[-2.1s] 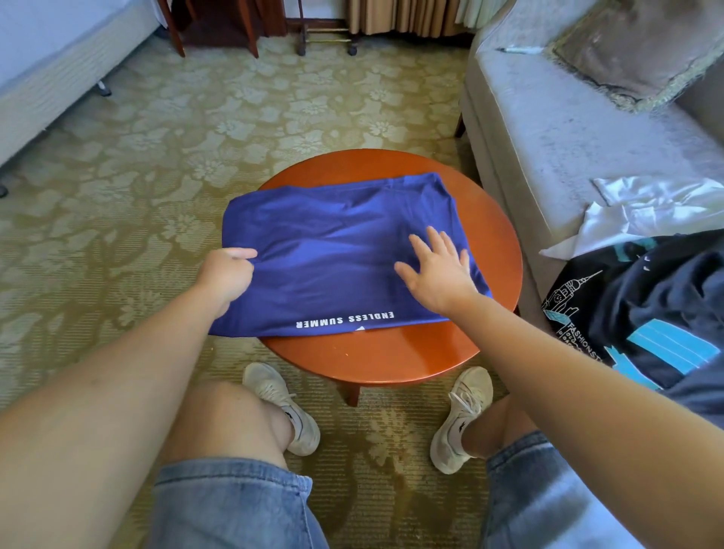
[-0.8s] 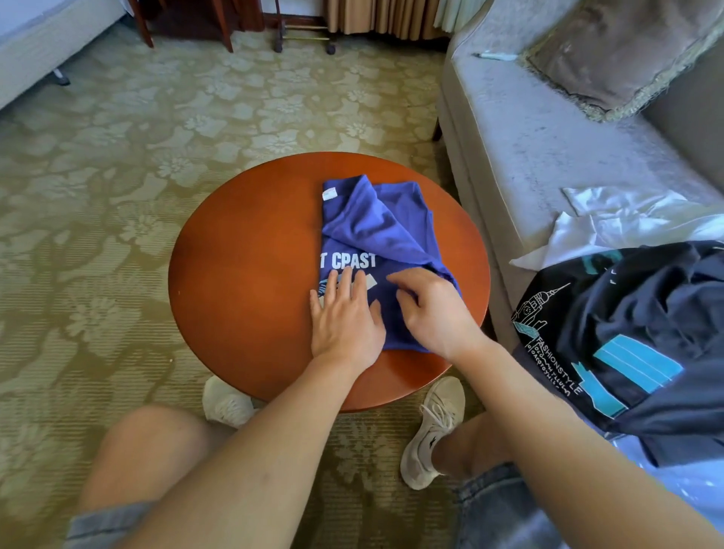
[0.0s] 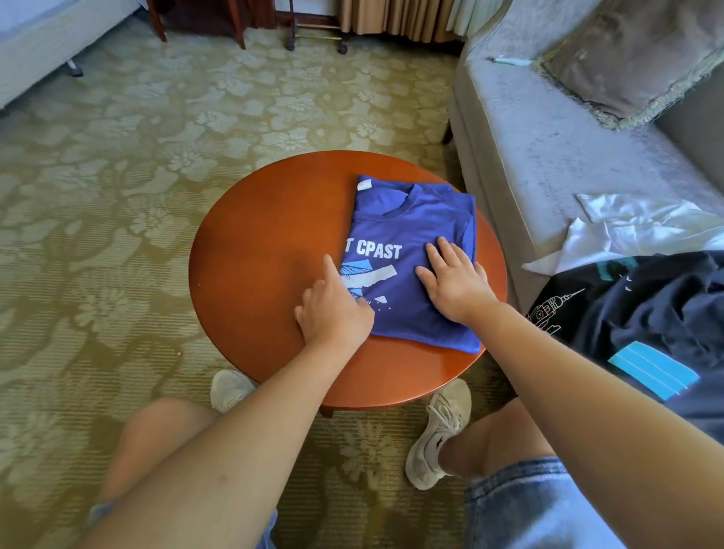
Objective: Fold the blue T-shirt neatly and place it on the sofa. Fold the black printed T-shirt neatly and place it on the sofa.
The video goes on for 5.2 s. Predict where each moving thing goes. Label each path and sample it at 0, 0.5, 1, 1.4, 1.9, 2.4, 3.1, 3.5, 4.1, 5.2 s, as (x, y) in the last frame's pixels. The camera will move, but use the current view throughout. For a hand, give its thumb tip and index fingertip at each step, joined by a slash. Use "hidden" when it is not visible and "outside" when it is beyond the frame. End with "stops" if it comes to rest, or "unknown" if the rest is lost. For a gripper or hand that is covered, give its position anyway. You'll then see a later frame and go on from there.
blue printed T-shirt: (405, 263) (381, 300) (387, 299) (382, 300) (376, 319) (488, 329) hidden outside outside outside
black T-shirt with turquoise print: (650, 328) (650, 328) (650, 328) (650, 328) (650, 328) (650, 328) (650, 328) (650, 328) (666, 324) (689, 328)
left hand: (359, 295)/(324, 253) (319, 273)/(269, 239) (322, 280)/(287, 237) (316, 279)/(307, 246) (311, 299)/(308, 269) (413, 261)/(410, 191) outside outside outside/(705, 392) outside
right hand: (419, 266)/(429, 242) (430, 268)/(471, 247) (448, 284)/(498, 248) (443, 293)/(455, 254) (455, 316)/(447, 282) (636, 339)/(610, 298) unknown

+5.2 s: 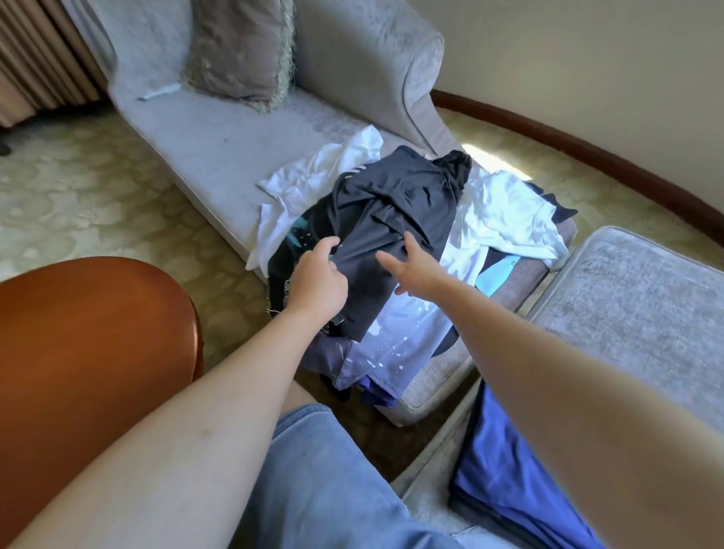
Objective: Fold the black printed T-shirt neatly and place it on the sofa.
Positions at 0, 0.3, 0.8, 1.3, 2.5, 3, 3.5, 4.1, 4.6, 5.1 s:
black T-shirt with turquoise print: (373, 232) (340, 230) (196, 256) outside (17, 478) outside outside outside outside (14, 495)
left hand: (327, 266)/(335, 238) (269, 226)/(288, 181) outside unknown
right hand: (375, 256)/(404, 235) (336, 223)/(370, 189) (144, 116)/(137, 14) unknown

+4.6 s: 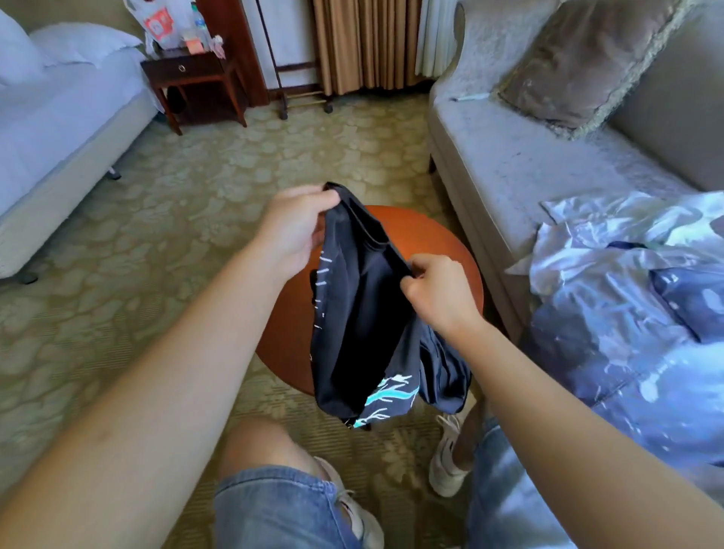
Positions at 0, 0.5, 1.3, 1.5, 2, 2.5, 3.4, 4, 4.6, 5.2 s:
black T-shirt with turquoise print: (373, 323) (379, 341) (398, 370) (397, 368) (391, 355) (396, 363) outside (352, 226) (313, 208) (331, 183)
left hand: (334, 201)/(339, 194) (382, 324)/(396, 261) (409, 315)/(429, 313) (403, 309)/(416, 296) (280, 333)/(276, 328) (105, 160)/(89, 140) outside (129, 59)/(148, 44) (182, 50)/(187, 40) (168, 157)/(179, 146)
right hand: (412, 284)/(412, 290) (428, 341)/(418, 351) (450, 332)/(452, 340) (446, 336)/(449, 335) (497, 270)/(477, 275) (618, 122)/(591, 107) outside (506, 14)/(494, 24) (361, 46)/(356, 55) (481, 96)/(482, 97)

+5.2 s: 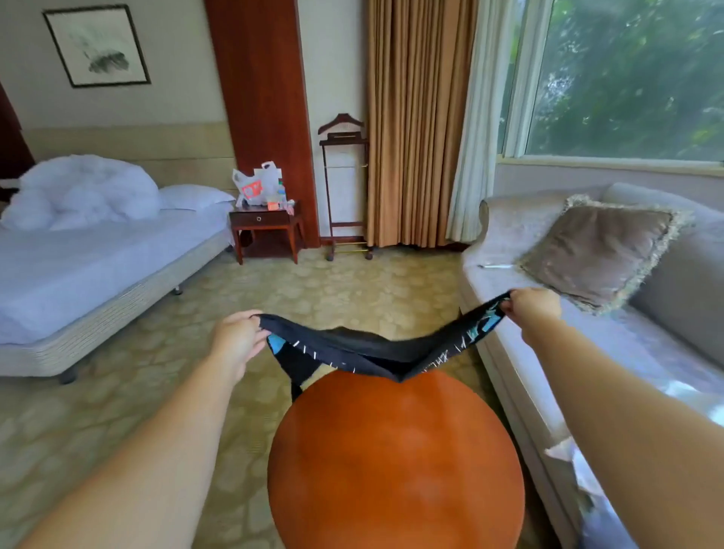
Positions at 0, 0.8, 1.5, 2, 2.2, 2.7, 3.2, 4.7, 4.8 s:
black T-shirt with turquoise print: (379, 354) (403, 479) (396, 483) (391, 483) (391, 482) (396, 484) (415, 476) (426, 499) (427, 504)
left hand: (255, 321)/(264, 312) (251, 503)/(276, 498) outside (371, 517)/(349, 484) (372, 526)/(351, 490) outside/(364, 527) (312, 483)/(289, 453) (296, 449)/(266, 425) (291, 440)/(260, 418)
right hand: (509, 300)/(510, 298) (602, 491)/(576, 487) outside (418, 514)/(435, 490) (419, 522)/(438, 487) outside/(470, 539) (335, 472)/(348, 439) (391, 455)/(404, 428) (386, 455)/(399, 427)

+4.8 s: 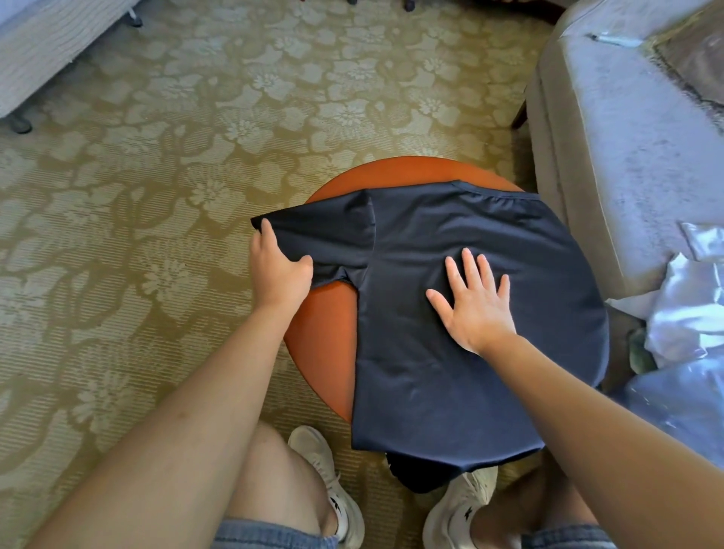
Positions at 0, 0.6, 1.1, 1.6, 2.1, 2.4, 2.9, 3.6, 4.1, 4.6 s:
black T-shirt with turquoise print: (458, 334) (436, 307) (423, 315) (423, 315) (423, 315) (393, 308) (398, 305) (420, 319) (420, 322) (416, 310)
left hand: (305, 253)/(260, 218) (217, 212)/(187, 143) (381, 281)/(349, 250) (370, 289)/(343, 255) (470, 284)/(446, 241) (491, 298)/(469, 261) (491, 298)/(470, 262) (462, 254)/(446, 225) (475, 223)/(474, 207) (388, 274)/(358, 242)
right hand: (433, 289)/(452, 256) (339, 276)/(364, 242) (452, 304)/(469, 274) (447, 316)/(465, 285) (563, 298)/(594, 279) (595, 284)/(607, 278) (610, 254)/(633, 248) (495, 292)/(503, 274) (513, 291)/(515, 295) (500, 285)/(518, 260)

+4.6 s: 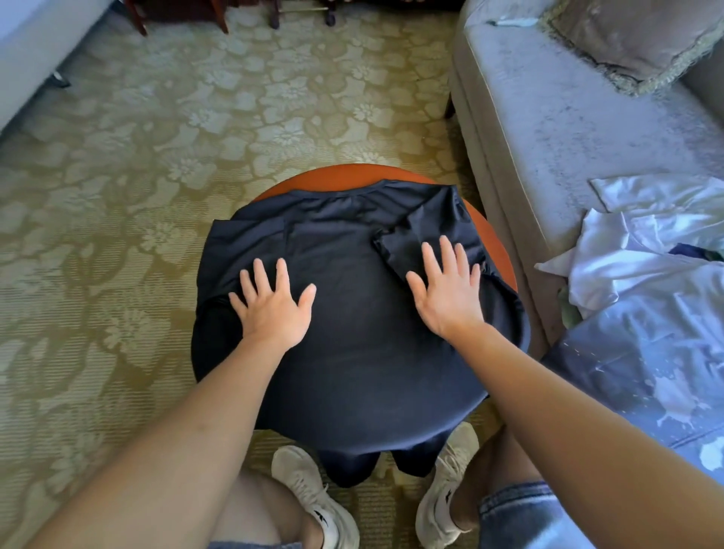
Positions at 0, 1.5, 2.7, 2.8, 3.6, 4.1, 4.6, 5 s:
black T-shirt with turquoise print: (356, 311) (361, 308) (364, 308) (364, 308) (363, 314) (368, 306) (361, 274) (360, 276)
left hand: (308, 284)/(278, 259) (312, 269)/(280, 244) (270, 350)/(197, 350) (268, 348)/(192, 351) (231, 402)/(175, 367) (236, 272)/(244, 252) (247, 336)/(210, 309) (238, 334)/(220, 306)
right hand: (412, 273)/(428, 247) (400, 260)/(418, 233) (503, 330)/(536, 319) (495, 325)/(525, 312) (511, 394)/(538, 349) (509, 254)/(531, 213) (502, 298)/(520, 283) (519, 292)/(509, 296)

